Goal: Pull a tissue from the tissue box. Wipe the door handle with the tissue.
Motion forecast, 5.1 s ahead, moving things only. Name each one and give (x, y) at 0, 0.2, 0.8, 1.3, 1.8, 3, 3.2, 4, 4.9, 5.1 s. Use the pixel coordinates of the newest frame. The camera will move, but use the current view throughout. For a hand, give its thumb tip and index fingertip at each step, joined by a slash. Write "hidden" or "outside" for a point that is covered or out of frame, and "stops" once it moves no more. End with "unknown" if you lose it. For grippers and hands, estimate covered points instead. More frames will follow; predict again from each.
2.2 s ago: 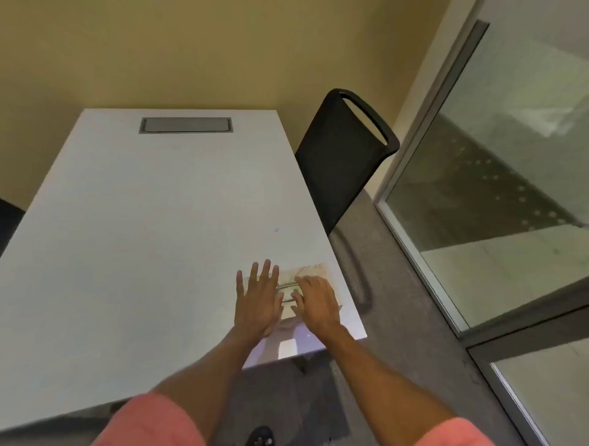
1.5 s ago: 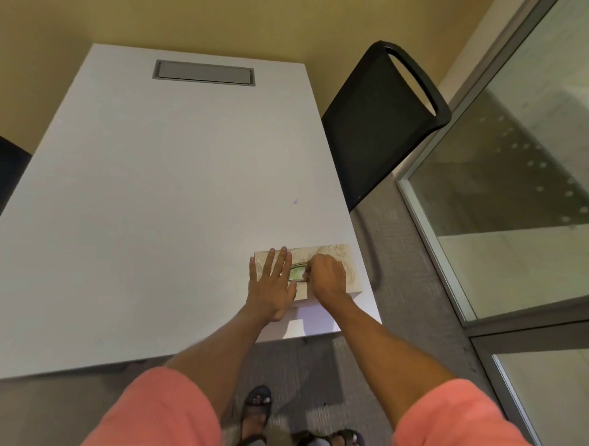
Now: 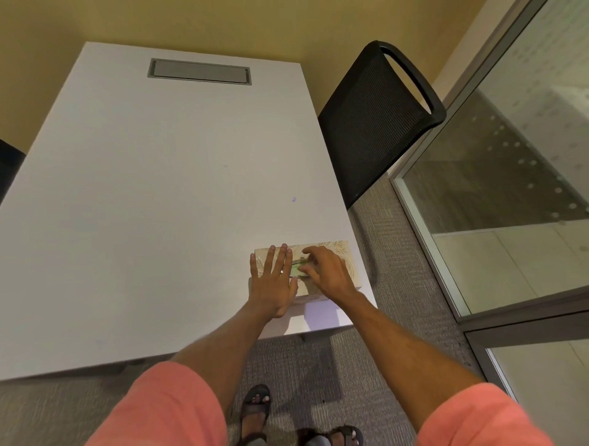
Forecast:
white paper tissue: hidden hidden (328, 231) (453, 244) outside outside outside outside outside outside
left hand: (294, 276)/(286, 247) (294, 276)/(286, 247) (306, 262)/(297, 244) (455, 242)/(462, 244) outside outside outside outside outside outside
right hand: (304, 265)/(305, 260) (312, 265)/(310, 272) (341, 226)/(337, 227) (488, 244)/(482, 241) outside outside outside outside outside outside

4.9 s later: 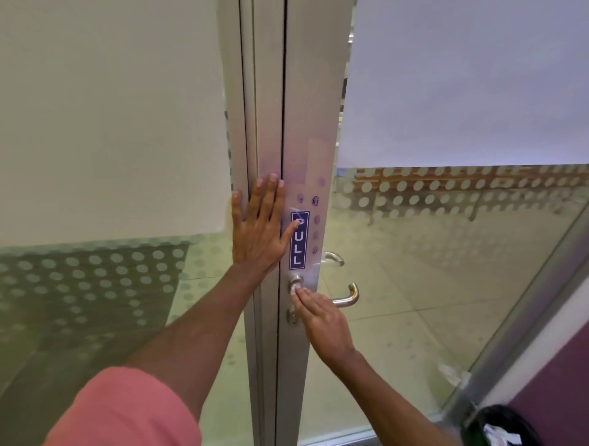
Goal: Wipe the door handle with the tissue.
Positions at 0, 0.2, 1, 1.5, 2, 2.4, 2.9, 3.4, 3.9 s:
white paper tissue: (296, 290) (297, 292) (332, 300) (338, 291) (345, 290) (297, 299) (294, 295) (298, 292) (342, 296)
right hand: (306, 335)/(296, 297) (306, 333)/(298, 295) (334, 302)/(334, 289) (345, 292)/(343, 279) (342, 298)/(337, 289) (302, 315)/(304, 292) (295, 314)/(300, 287) (295, 317)/(296, 293) (339, 305)/(333, 298)

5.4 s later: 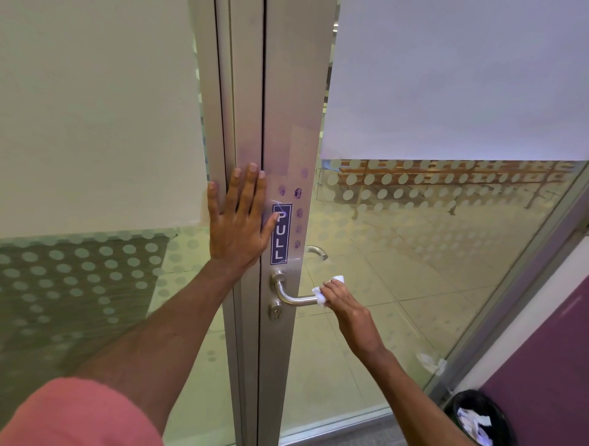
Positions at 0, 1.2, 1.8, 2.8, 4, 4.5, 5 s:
white paper tissue: (327, 290) (304, 302) (286, 295) (330, 290) (277, 278) stops
right hand: (338, 306)/(319, 289) (312, 308)/(310, 297) (294, 306)/(289, 294) (339, 292)/(333, 280) (274, 307)/(271, 273) (272, 308)/(269, 274) (273, 323)/(271, 282)

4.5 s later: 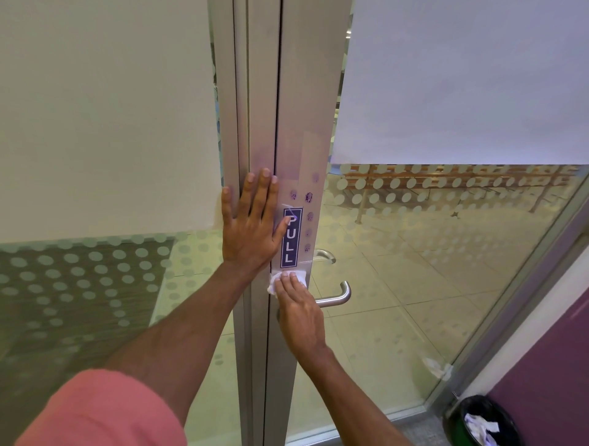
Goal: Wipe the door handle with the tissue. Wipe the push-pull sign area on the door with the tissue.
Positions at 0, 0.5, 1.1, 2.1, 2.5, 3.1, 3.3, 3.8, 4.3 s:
white paper tissue: (286, 281) (287, 281) (286, 293) (291, 322) (281, 361) (302, 359) (301, 348) (295, 312) (338, 183)
left hand: (290, 214)/(270, 176) (289, 214)/(270, 176) (289, 214)/(270, 176) (277, 275)/(258, 252) (277, 362)/(274, 359) (293, 340)/(293, 335) (295, 329)/(295, 319) (290, 283)/(287, 269) (272, 179)/(263, 140)
right hand: (282, 311)/(279, 277) (283, 326)/(281, 285) (287, 331)/(285, 299) (301, 347)/(284, 329) (287, 377)/(278, 356) (307, 350)/(299, 346) (307, 341)/(296, 334) (300, 307)/(290, 293) (331, 211)/(343, 172)

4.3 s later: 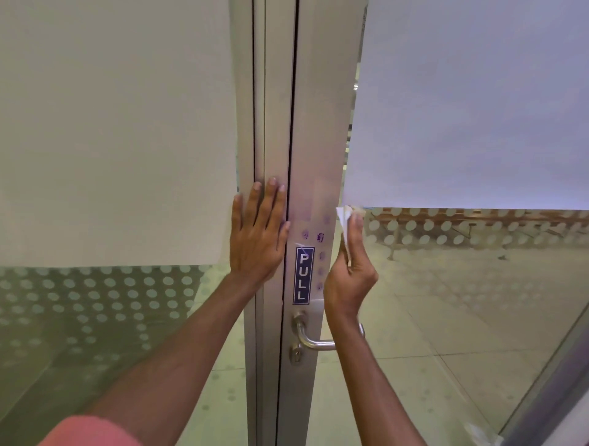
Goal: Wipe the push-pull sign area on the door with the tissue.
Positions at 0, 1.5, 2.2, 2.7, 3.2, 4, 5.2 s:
white paper tissue: (347, 225) (310, 240) (306, 236) (306, 239) (303, 241) (313, 244) (323, 242)
right hand: (340, 252)/(352, 216) (298, 264)/(310, 237) (297, 259)/(306, 230) (296, 264)/(304, 233) (298, 274)/(299, 240) (308, 279)/(313, 244) (298, 273)/(322, 240)

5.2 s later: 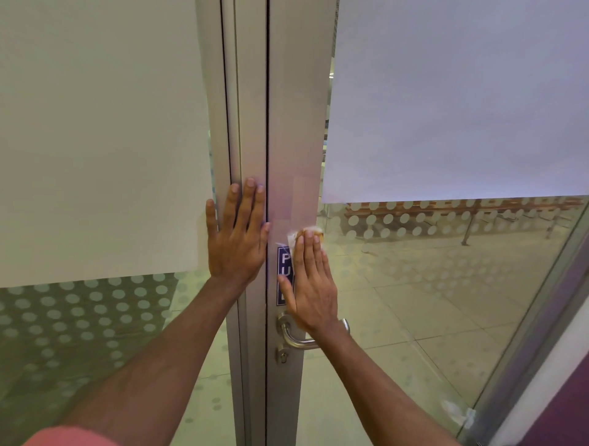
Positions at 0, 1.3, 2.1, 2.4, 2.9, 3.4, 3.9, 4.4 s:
white paper tissue: (305, 240) (291, 257) (296, 276) (297, 280) (295, 294) (292, 279) (296, 255) (294, 275)
right hand: (281, 273)/(303, 238) (288, 291)/(283, 255) (304, 308)/(292, 272) (304, 314)/(294, 275) (302, 343)/(295, 293) (297, 324)/(288, 279) (305, 297)/(292, 254) (300, 317)/(291, 275)

